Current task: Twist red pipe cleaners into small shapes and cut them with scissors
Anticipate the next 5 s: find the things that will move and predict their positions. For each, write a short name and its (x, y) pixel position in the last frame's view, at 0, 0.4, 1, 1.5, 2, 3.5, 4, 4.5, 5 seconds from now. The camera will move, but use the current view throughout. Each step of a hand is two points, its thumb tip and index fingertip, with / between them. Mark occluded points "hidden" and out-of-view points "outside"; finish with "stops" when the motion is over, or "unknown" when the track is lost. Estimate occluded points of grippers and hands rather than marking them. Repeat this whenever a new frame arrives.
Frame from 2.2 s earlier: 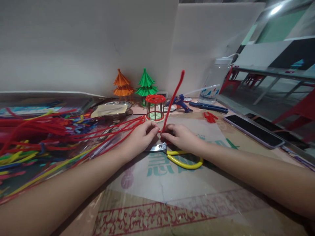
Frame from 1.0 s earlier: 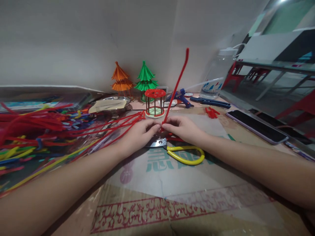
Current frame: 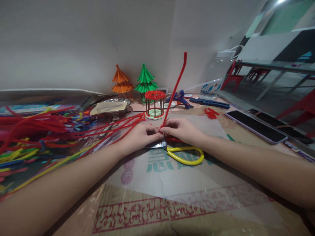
long red pipe cleaner: (175, 90) (173, 91) (171, 95) (181, 90) (179, 90) (188, 84) (186, 88) (186, 92) (168, 64)
left hand: (165, 136)/(160, 141) (164, 137)/(165, 138) (164, 138)/(163, 139) (164, 137)/(164, 138) (165, 133)/(163, 141) (166, 131)/(166, 138) (165, 131)/(164, 141) (167, 133)/(168, 138) (158, 116)/(159, 122)
right hand: (160, 130)/(160, 132) (160, 127)/(165, 131) (160, 130)/(162, 134) (161, 127)/(164, 131) (160, 127)/(164, 130) (161, 126)/(162, 128) (163, 126)/(161, 127) (162, 128)/(162, 129) (181, 154)/(164, 140)

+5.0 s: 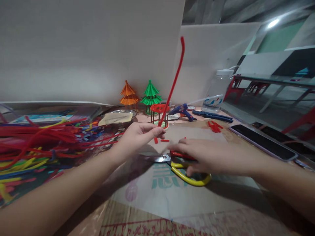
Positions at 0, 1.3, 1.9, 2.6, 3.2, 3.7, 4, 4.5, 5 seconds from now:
long red pipe cleaner: (174, 84) (198, 91) (193, 100) (200, 102) (186, 107) (178, 127) (178, 127) (178, 127) (176, 131)
scissors with yellow and red handles: (175, 162) (183, 145) (183, 148) (183, 148) (183, 148) (181, 145) (177, 154) (170, 163) (170, 163)
short red pipe cleaner piece: hidden (157, 129) (159, 133) (159, 133) (159, 133) (150, 123) (146, 118) hidden hidden
left hand: (163, 129)/(164, 136) (158, 134)/(157, 144) (156, 139)/(159, 148) (155, 139)/(158, 148) (156, 140)/(160, 149) (157, 138)/(154, 149) (147, 122)/(147, 127) (155, 135)/(154, 139) (153, 134)/(157, 131)
right hand: (186, 169)/(169, 153) (175, 156)/(169, 142) (174, 159)/(167, 144) (175, 160)/(169, 145) (173, 161)/(170, 148) (169, 155)/(168, 144) (174, 159)/(169, 151) (176, 139)/(171, 137) (179, 131)/(176, 130)

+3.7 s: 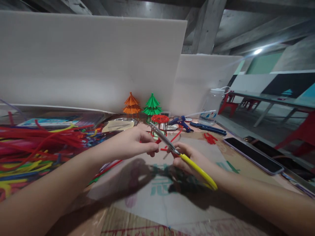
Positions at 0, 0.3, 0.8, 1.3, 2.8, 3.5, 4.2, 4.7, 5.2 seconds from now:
long red pipe cleaner: (176, 136) (176, 136) (176, 136) (175, 141) (177, 129) (184, 124) (177, 131) (174, 130) (164, 135)
scissors with yellow and red handles: (179, 154) (175, 163) (169, 172) stops
short red pipe cleaner piece: (153, 133) (149, 128) hidden hidden hidden hidden (163, 148) (166, 150) (163, 149)
left hand: (158, 147)/(155, 156) (150, 132)/(149, 136) (156, 144)/(154, 148) (153, 143)/(157, 140) (163, 149)/(161, 155) (170, 154)/(172, 155) (166, 149)/(164, 151) (167, 153)/(166, 154) (167, 153)/(165, 157)
right hand: (169, 162)/(167, 152) (172, 167)/(167, 159) (175, 148)/(170, 147) (177, 141)/(175, 140) (168, 147)/(169, 151) (173, 139)/(174, 144) (166, 152)/(165, 154) (166, 151)/(168, 152) (166, 153)/(168, 151)

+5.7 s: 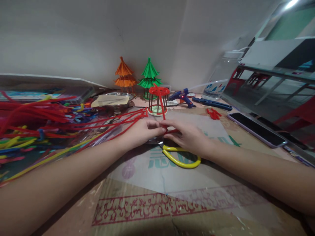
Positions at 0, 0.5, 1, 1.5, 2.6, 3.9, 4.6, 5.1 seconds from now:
long red pipe cleaner: (161, 103) (163, 101) (162, 99) (164, 98) (164, 101) (179, 97) (178, 95) (173, 78)
short red pipe cleaner piece: hidden hidden hidden hidden (164, 126) hidden hidden (160, 114)
left hand: (167, 131)/(163, 136) (166, 128)/(164, 133) (167, 130)/(162, 137) (168, 131)/(164, 138) (168, 129)/(166, 134) (170, 131)/(172, 134) (171, 133)/(172, 135) (165, 118)/(164, 124)
right hand: (165, 136)/(159, 124) (165, 138)/(158, 119) (165, 138)/(158, 120) (165, 137)/(159, 121) (166, 132)/(165, 113) (167, 124)/(170, 128) (166, 126)/(169, 130) (177, 153)/(162, 140)

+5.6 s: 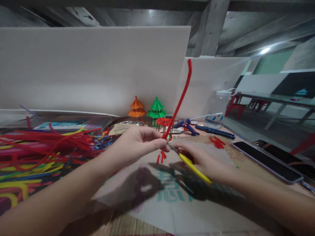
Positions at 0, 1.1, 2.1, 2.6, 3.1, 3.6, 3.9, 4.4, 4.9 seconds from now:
long red pipe cleaner: (180, 102) (188, 110) (183, 112) (183, 115) (175, 121) (169, 138) (165, 147) (165, 147) (162, 148)
scissors with yellow and red handles: (181, 155) (193, 156) (191, 156) (191, 156) (189, 156) (181, 160) (180, 166) (176, 174) (179, 176)
left hand: (167, 142)/(166, 148) (161, 147)/(164, 152) (161, 148)/(164, 152) (162, 147)/(165, 151) (162, 147)/(164, 151) (148, 145)/(147, 148) (145, 150)/(144, 152) (151, 147)/(151, 150) (150, 138)/(153, 134)
right hand: (178, 165)/(170, 151) (183, 166)/(177, 154) (182, 166)/(178, 156) (181, 167)/(178, 156) (179, 169)/(176, 158) (179, 166)/(175, 161) (183, 169)/(174, 161) (180, 175)/(171, 169) (169, 147)/(166, 147)

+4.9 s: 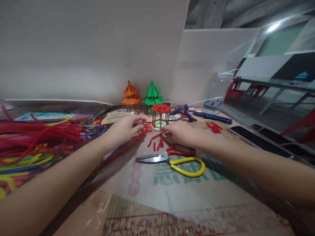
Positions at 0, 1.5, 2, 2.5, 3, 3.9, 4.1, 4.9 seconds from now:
long red pipe cleaner: (158, 135) (168, 120) (170, 122) (171, 120) (170, 121) (168, 121) (165, 123) (167, 121)
left hand: (145, 126)/(149, 122) (167, 144)/(167, 148) (167, 143)/(167, 150) (168, 143)/(167, 151) (167, 143)/(167, 150) (168, 147)/(168, 152) stops
right hand: (166, 134)/(163, 134) (165, 138)/(166, 138) (165, 138)/(169, 140) (165, 137)/(169, 139) (165, 138)/(169, 140) (164, 139)/(167, 140) (166, 136)/(168, 143) (164, 140)/(167, 143)

